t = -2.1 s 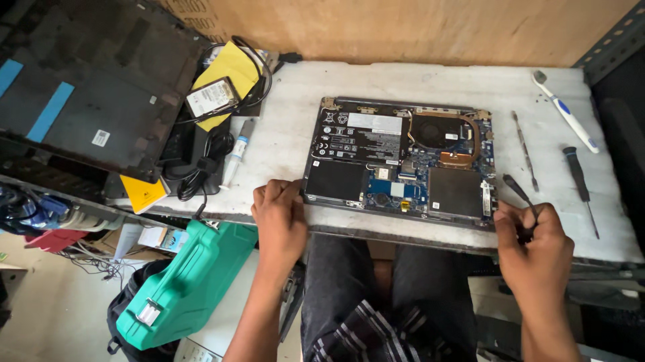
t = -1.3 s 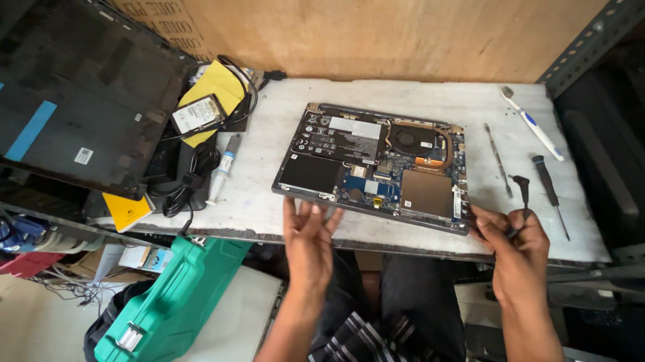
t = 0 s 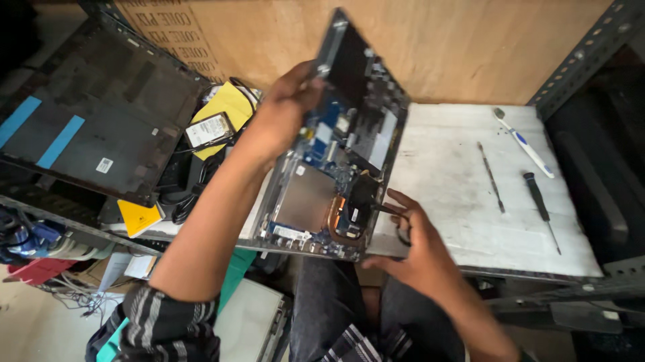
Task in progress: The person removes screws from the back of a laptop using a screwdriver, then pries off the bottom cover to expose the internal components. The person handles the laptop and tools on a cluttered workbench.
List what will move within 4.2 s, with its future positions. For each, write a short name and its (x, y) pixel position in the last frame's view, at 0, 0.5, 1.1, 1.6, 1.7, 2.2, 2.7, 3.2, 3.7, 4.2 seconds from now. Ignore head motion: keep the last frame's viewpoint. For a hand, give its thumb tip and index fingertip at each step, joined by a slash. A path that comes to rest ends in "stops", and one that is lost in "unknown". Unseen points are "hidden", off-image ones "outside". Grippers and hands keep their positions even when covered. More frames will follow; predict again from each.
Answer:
dark grey laptop with exposed internals: (338, 156) (380, 143) (372, 142) (359, 139) (355, 137) (351, 135) (348, 136) (359, 138) (375, 165) (370, 153)
black charger cable with angled plug: (391, 211) (369, 212) (428, 134) (408, 108) (408, 105) (409, 94) (441, 129) (476, 166) (526, 250) (499, 219)
left hand: (321, 86)/(329, 70) (432, 89)/(439, 77) (384, 94)/(408, 84) (361, 104)/(373, 77) (360, 109)/(369, 73) (349, 107)/(354, 76) (347, 94)/(354, 74) (343, 90)/(351, 79) (332, 74)/(354, 69) (249, 107)/(297, 96)
right hand: (363, 267)/(391, 197) (339, 243)/(372, 191) (418, 128)/(406, 96) (397, 100)/(378, 67) (397, 100)/(377, 68) (398, 92)/(372, 67) (410, 88)/(381, 69) (481, 134)/(444, 111) (503, 191)/(492, 176) (482, 163)/(476, 145)

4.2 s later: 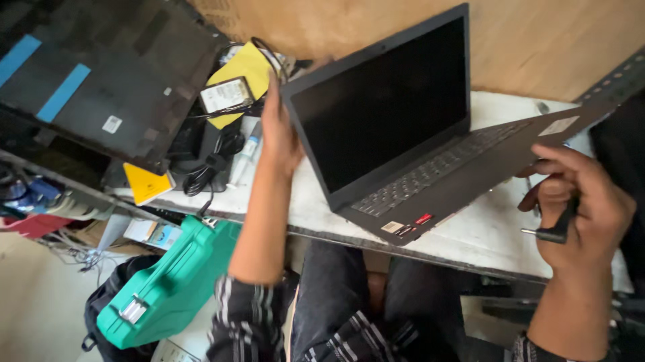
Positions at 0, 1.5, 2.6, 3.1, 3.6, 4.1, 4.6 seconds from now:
dark grey laptop with exposed internals: (413, 141) (467, 134) (514, 124) (511, 127) (507, 136) (504, 134) (503, 129)
black charger cable with angled plug: (556, 229) (542, 285) outside outside outside outside outside
left hand: (279, 74)/(333, 67) outside outside outside outside outside outside
right hand: (546, 165)/(540, 144) (519, 231)/(517, 232) outside outside outside outside outside

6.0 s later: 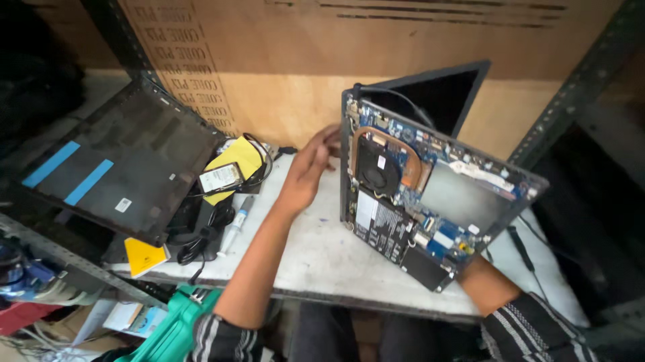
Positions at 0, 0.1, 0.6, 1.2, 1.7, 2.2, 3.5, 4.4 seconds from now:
dark grey laptop with exposed internals: (423, 181) (423, 181) (423, 181) (423, 181) (423, 181) (423, 181) (422, 190) (410, 185)
black charger cable with angled plug: (371, 90) (371, 90) (371, 90) (371, 90) (371, 90) (371, 90) (376, 86) (329, 90)
left hand: (324, 145)/(336, 128) (317, 168)/(332, 154) (337, 204)/(340, 205) (339, 205)/(343, 205) (340, 205)/(343, 204) (341, 205)/(345, 202) (342, 205)/(343, 206) (331, 210)/(336, 201)
right hand: (414, 190)/(407, 186) (414, 195)/(407, 191) (417, 200)/(411, 196) (416, 200)/(410, 195) (460, 211)/(450, 204) (480, 228)/(473, 201) (384, 103)/(385, 85) (438, 278)/(445, 271)

